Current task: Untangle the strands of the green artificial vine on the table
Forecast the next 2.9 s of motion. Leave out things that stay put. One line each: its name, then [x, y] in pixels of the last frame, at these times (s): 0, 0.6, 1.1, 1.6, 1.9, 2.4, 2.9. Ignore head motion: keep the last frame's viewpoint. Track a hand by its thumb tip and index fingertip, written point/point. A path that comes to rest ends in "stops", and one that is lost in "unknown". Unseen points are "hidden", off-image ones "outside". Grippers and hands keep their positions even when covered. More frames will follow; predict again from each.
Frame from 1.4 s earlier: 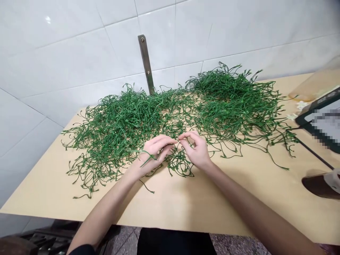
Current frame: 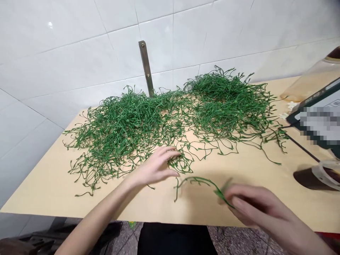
tangled bunch of green vine strands: [181, 161] [143, 149] [149, 153] [151, 149] [158, 144] [155, 145] [145, 127]
thin green vine strand: hidden [166, 173] [166, 173] [170, 155] stops
left hand: [178, 175]/[179, 155] [142, 154]/[142, 152] [143, 160]/[149, 155] [154, 156]/[154, 143] [161, 148]/[159, 141] [164, 136]/[156, 137] [141, 106]/[139, 104]

